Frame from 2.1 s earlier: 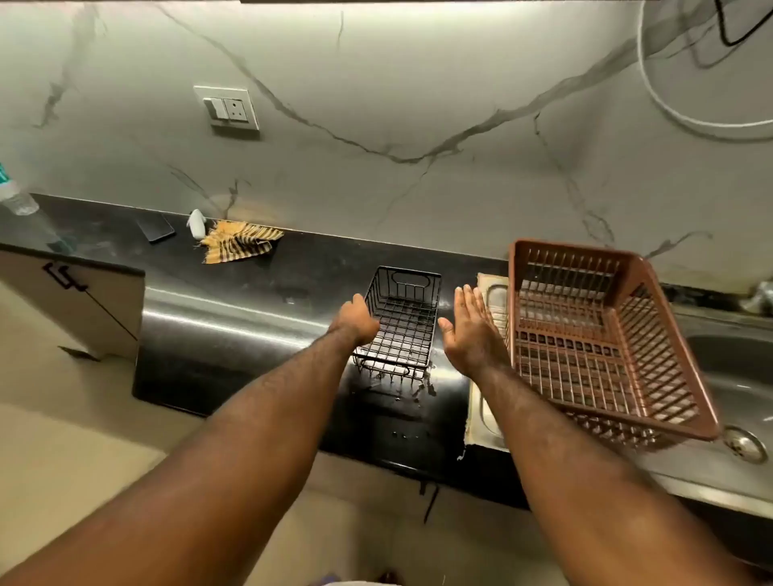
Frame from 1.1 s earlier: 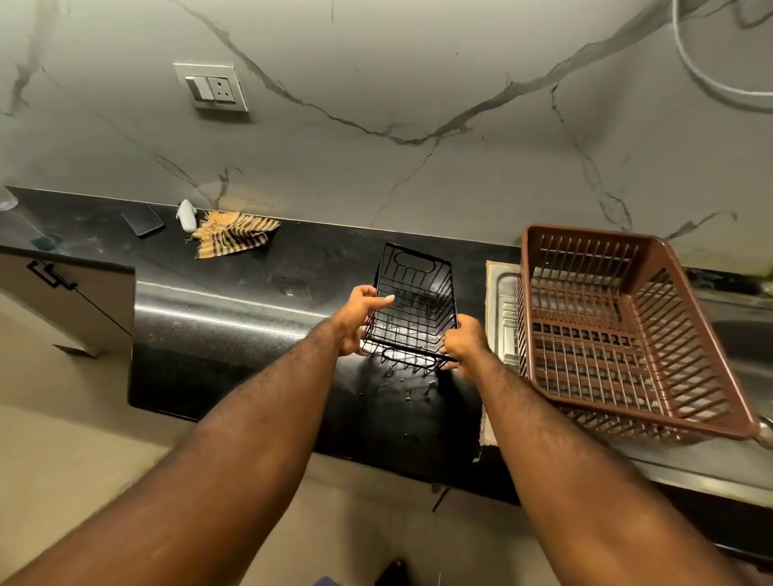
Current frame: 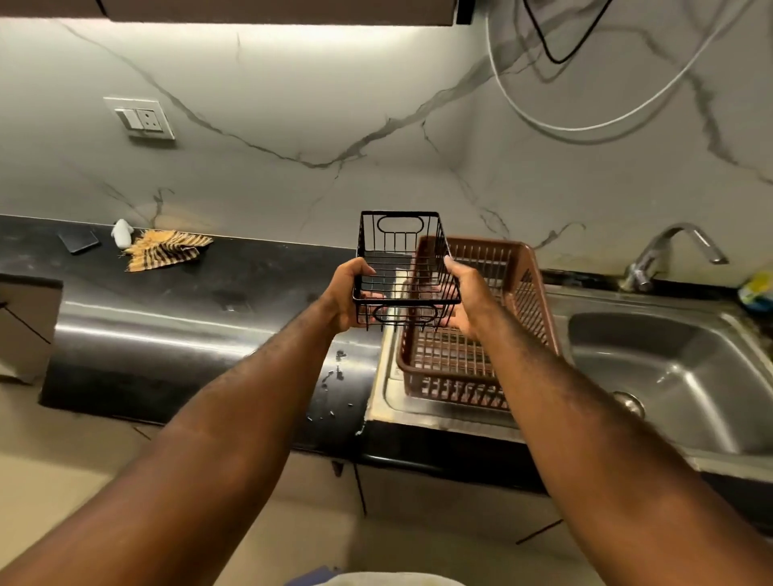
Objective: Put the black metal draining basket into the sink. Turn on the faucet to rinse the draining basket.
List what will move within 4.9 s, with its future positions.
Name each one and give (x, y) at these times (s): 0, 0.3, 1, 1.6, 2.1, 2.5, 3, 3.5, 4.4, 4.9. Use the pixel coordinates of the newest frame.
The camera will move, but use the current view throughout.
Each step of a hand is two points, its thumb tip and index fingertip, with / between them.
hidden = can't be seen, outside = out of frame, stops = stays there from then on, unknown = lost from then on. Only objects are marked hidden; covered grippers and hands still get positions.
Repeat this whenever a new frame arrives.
black wire draining basket: (405, 271) (475, 282) (527, 279) (636, 301) (684, 321) (672, 354) (651, 376) (638, 380) stops
left hand: (374, 273)/(381, 286) (442, 285)/(454, 292) (490, 271)/(498, 284) (614, 274)/(599, 286) (645, 310)/(645, 308) (624, 350)/(641, 349) (619, 360)/(611, 365) (604, 374)/(606, 374) (618, 363)/(588, 358) (611, 354)/(585, 351)
right hand: (443, 260)/(426, 275) (507, 273)/(491, 284) (562, 282)/(546, 290) (677, 312)/(662, 314) (723, 331)/(701, 327) (712, 364)/(690, 353) (696, 395)/(674, 380) (680, 401)/(658, 381) (665, 330)/(674, 322) (648, 304)/(636, 272)

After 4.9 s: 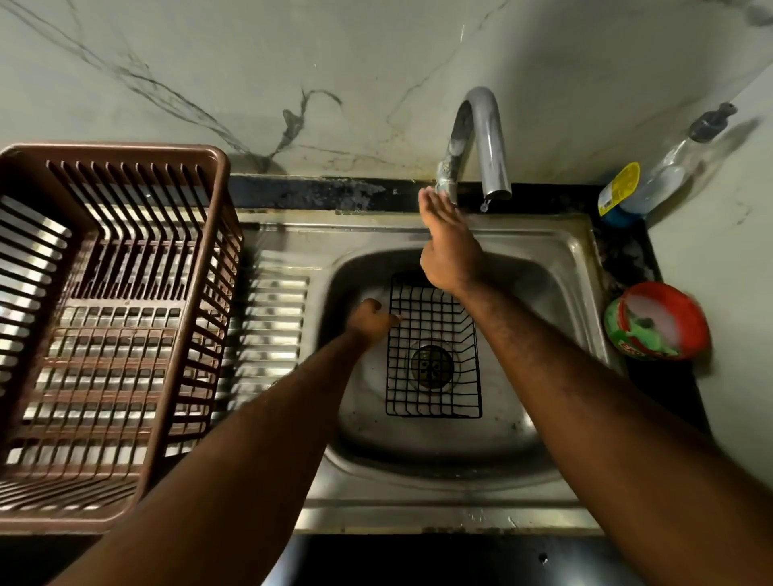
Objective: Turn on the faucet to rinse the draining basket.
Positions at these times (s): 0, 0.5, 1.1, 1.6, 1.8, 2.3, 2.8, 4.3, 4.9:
black wire draining basket: (432, 347) (433, 347) (425, 344) (431, 334) (429, 320) (434, 333) (437, 336) (425, 338) (415, 336)
left hand: (401, 313)/(380, 303) (407, 335)/(393, 327) (394, 308)/(395, 319) (393, 306)/(401, 315) (379, 303)/(380, 311) (384, 307)/(388, 329) (403, 294)/(416, 332) (406, 284)/(398, 293) (385, 284)/(379, 300)
right hand: (440, 242)/(427, 186) (441, 251)/(429, 241) (449, 285)/(439, 275) (463, 256)/(466, 242) (470, 242)/(463, 220) (470, 240)/(445, 237) (429, 244)/(461, 228) (419, 239)/(423, 259) (451, 278)/(422, 261)

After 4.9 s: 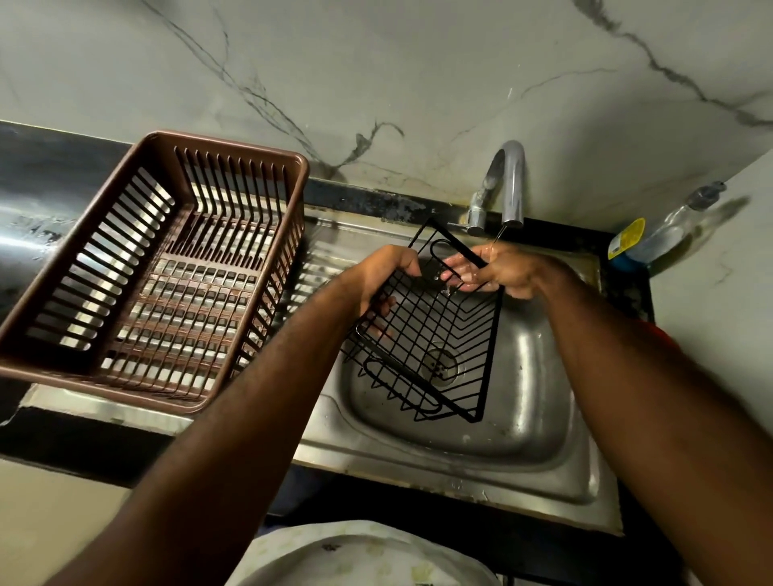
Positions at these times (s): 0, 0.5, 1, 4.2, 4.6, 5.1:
black wire draining basket: (431, 325) (441, 320) (423, 314) (481, 326) (483, 325) (483, 343)
left hand: (415, 277)/(409, 288) (417, 272)/(416, 285) (406, 274)/(408, 281) (439, 290)/(448, 300) (446, 292)/(446, 301) (460, 317)/(462, 320)
right hand: (468, 287)/(447, 269) (449, 268)/(452, 265) (462, 285)/(442, 258) (529, 246)/(519, 247) (562, 207)/(560, 209) (453, 277)/(442, 281)

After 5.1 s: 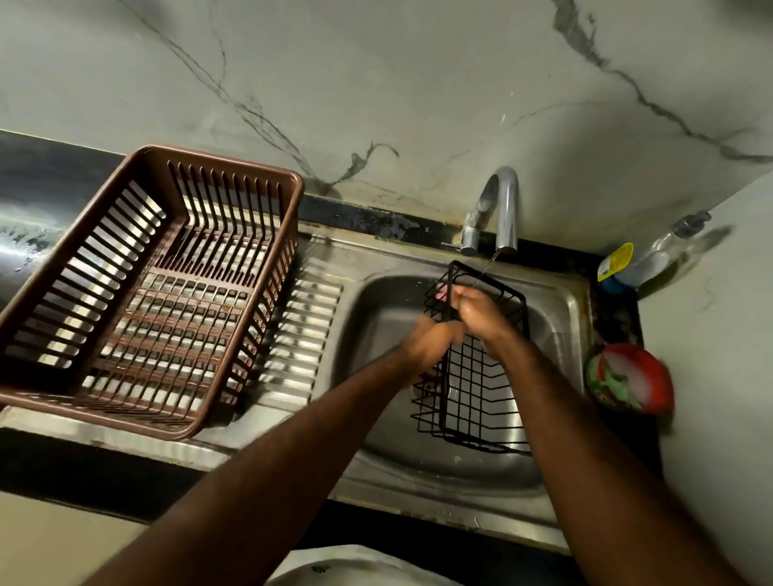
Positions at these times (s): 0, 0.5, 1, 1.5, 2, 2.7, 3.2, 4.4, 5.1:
black wire draining basket: (476, 366) (458, 374) (485, 373) (476, 352) (473, 341) (473, 334) (479, 326) (503, 336) (499, 330)
left hand: (454, 339)/(456, 344) (486, 335)/(414, 305) (476, 325)/(464, 330) (444, 268)/(448, 273) (462, 279)/(453, 317) (456, 267)/(472, 291) (506, 259)/(488, 282) (489, 278)/(481, 284) (461, 278)/(471, 277)
right hand: (447, 298)/(435, 302) (470, 265)/(445, 285) (463, 273)/(452, 293) (453, 268)/(465, 294) (471, 258)/(470, 284) (473, 267)/(476, 262) (493, 279)/(500, 259) (531, 283)/(545, 295) (525, 268)/(532, 292)

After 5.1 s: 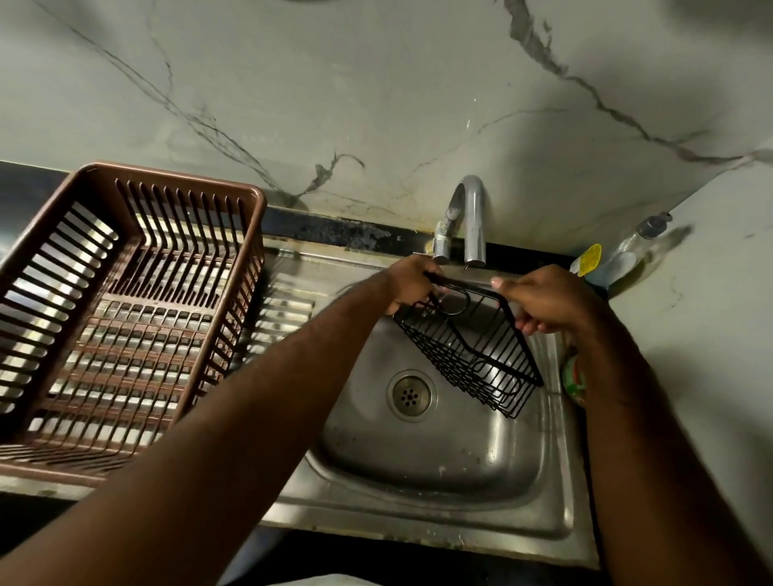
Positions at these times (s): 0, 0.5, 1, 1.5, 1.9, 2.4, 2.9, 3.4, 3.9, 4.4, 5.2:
black wire draining basket: (473, 341) (466, 365) (442, 328) (416, 327) (422, 339) (418, 322) (415, 325) (400, 315) (403, 297) (405, 291) (401, 284)
left hand: (433, 289)/(444, 287) (413, 292)/(434, 279) (387, 225)/(399, 217) (444, 314)/(376, 296) (434, 330)/(381, 299) (432, 307)/(375, 278) (424, 300)/(377, 292) (409, 294)/(359, 284) (410, 284)/(352, 260) (406, 284)/(351, 266) (402, 277)/(342, 259)
right hand: (496, 277)/(504, 301) (435, 288)/(428, 310) (454, 273)/(439, 314) (447, 285)/(431, 311) (450, 311)/(435, 301) (424, 288)/(432, 284) (436, 311)/(421, 299) (416, 298)/(419, 285) (432, 314)/(417, 285) (426, 284)/(418, 279) (420, 288)/(428, 281)

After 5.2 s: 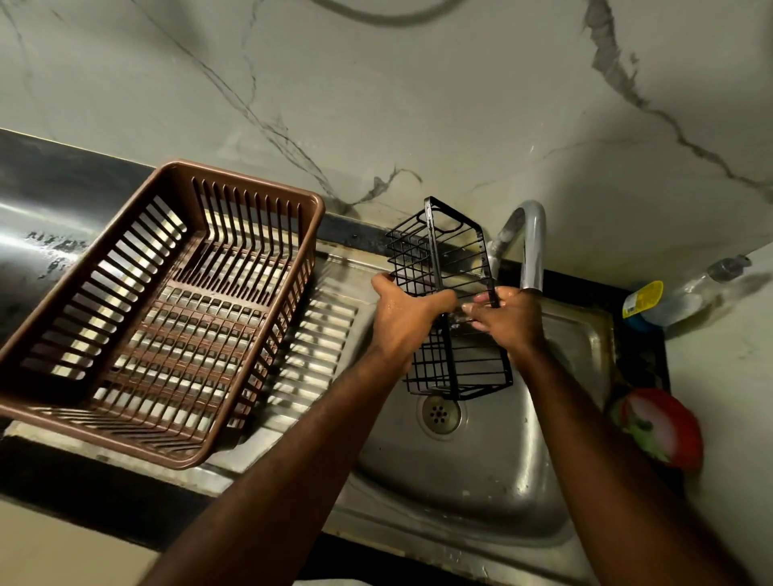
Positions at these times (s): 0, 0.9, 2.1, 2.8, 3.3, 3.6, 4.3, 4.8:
black wire draining basket: (448, 302) (440, 283) (441, 279) (433, 270) (437, 268) (437, 268) (446, 276) (422, 298)
left hand: (453, 297)/(393, 273) (452, 285)/(387, 258) (451, 282)/(388, 259) (439, 274)/(376, 250) (447, 278)/(385, 242) (447, 283)/(387, 245) (426, 257)/(407, 259) (399, 211)/(381, 229)
right hand: (465, 308)/(473, 302) (485, 301)/(472, 291) (482, 310)/(468, 310) (483, 334)/(468, 316) (467, 333)/(471, 319) (476, 324)/(462, 315) (478, 334)/(472, 320) (472, 338)/(462, 319)

